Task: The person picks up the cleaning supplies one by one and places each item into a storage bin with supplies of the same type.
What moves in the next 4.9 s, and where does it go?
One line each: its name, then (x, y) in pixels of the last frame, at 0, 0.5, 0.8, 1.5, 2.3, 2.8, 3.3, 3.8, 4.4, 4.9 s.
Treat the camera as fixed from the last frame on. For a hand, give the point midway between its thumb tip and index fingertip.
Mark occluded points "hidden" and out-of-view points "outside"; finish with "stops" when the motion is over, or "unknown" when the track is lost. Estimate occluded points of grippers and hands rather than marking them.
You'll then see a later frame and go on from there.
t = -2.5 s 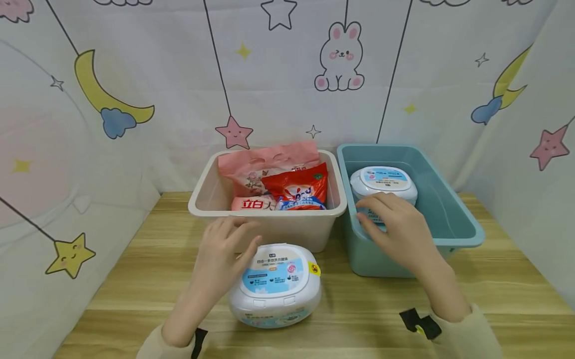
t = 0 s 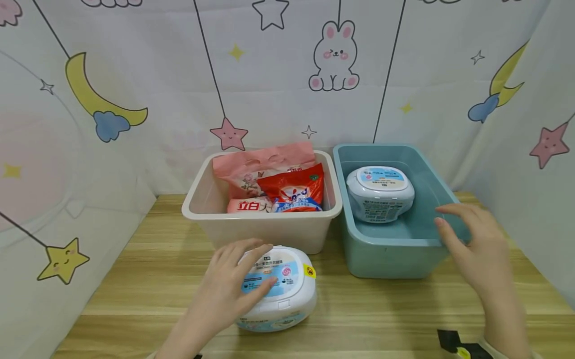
left hand: (270, 263) (282, 272) (287, 278) (291, 283) (289, 285) (287, 286) stops
right hand: (430, 215) (447, 212) (452, 211) (462, 212) (459, 216) (460, 218) (461, 218) (461, 220) (462, 220) (467, 225)

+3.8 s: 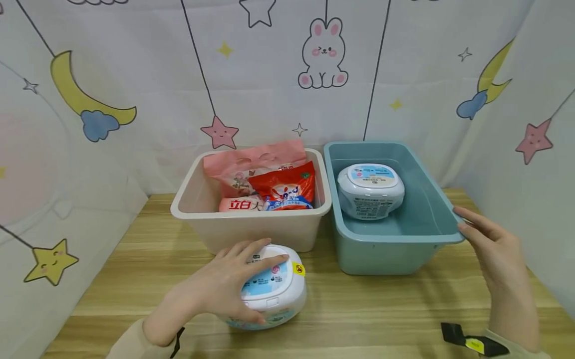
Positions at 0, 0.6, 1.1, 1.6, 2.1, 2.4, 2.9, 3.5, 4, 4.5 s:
white laundry pod box with blue label: (260, 287) (260, 287) (260, 286) (260, 286) (260, 286) (260, 287) (261, 286) (271, 286) (278, 284) (281, 282)

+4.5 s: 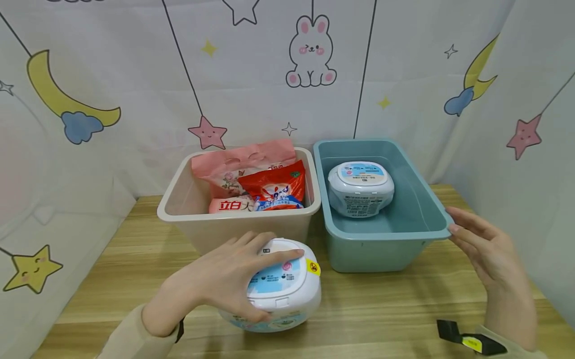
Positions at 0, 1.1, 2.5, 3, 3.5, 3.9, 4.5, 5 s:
white laundry pod box with blue label: (270, 284) (290, 283) (317, 255) (327, 247) (335, 239) (341, 229) (350, 217) (370, 210)
left hand: (282, 283) (301, 286) (332, 257) (341, 249) (348, 240) (355, 232) (366, 222) (382, 214)

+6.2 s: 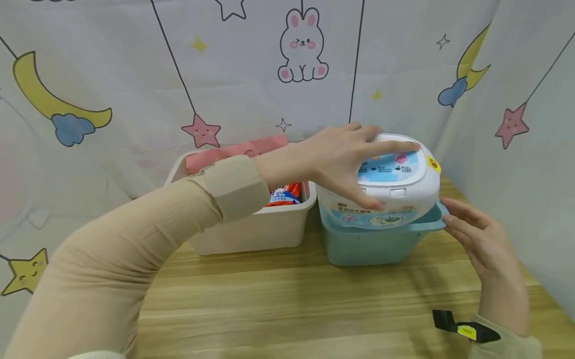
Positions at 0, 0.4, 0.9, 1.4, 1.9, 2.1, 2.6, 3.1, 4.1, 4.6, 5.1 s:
white laundry pod box with blue label: (377, 182) (376, 182) (376, 185) (377, 190) (378, 195) (379, 196) (377, 201) (372, 206) (369, 211) stops
left hand: (391, 178) (390, 177) (388, 180) (391, 183) (393, 188) (395, 191) (395, 198) (389, 202) (382, 211) (378, 213) (376, 214)

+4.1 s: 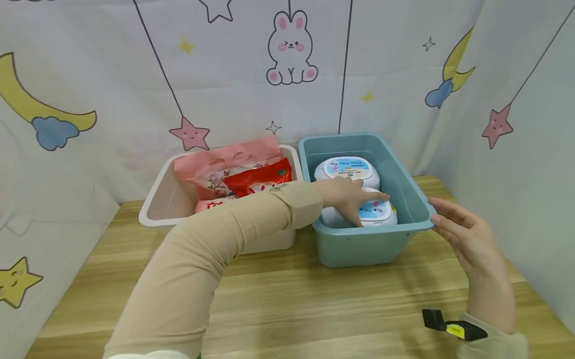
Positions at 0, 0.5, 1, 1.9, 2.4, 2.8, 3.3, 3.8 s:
left hand: (372, 212) (368, 214) (366, 215) (359, 213) (354, 214) (349, 210) (346, 199) (339, 198)
right hand: (423, 209) (423, 209) (424, 209) (423, 209) (422, 209) (428, 201) (424, 191) (409, 193)

